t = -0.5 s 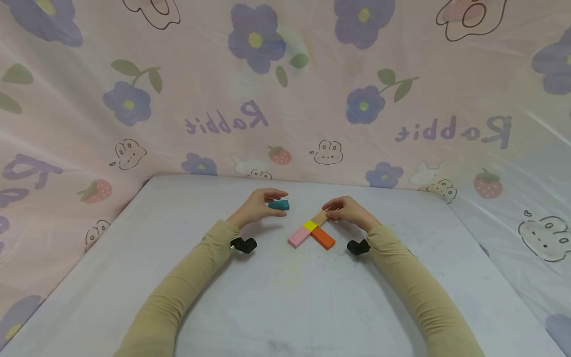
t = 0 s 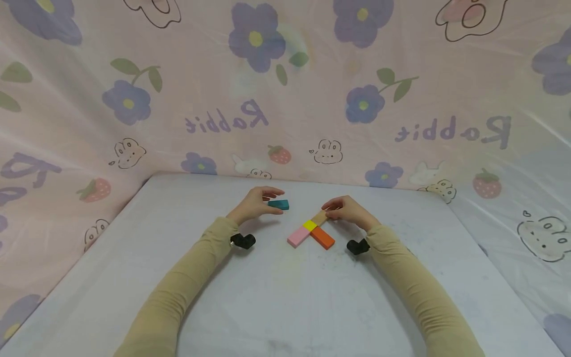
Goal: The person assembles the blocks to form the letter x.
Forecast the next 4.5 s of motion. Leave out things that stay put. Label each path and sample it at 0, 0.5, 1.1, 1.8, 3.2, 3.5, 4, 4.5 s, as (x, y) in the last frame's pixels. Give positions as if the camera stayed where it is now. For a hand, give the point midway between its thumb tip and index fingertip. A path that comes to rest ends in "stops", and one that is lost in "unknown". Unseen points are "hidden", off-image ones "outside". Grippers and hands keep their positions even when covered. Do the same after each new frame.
teal rectangular block: (278, 204) (278, 204) (278, 204) (278, 204) (279, 207) (283, 207) (291, 210) (294, 214)
left hand: (285, 203) (283, 204) (281, 206) (280, 205) (281, 208) (286, 209) (293, 211) (295, 216)

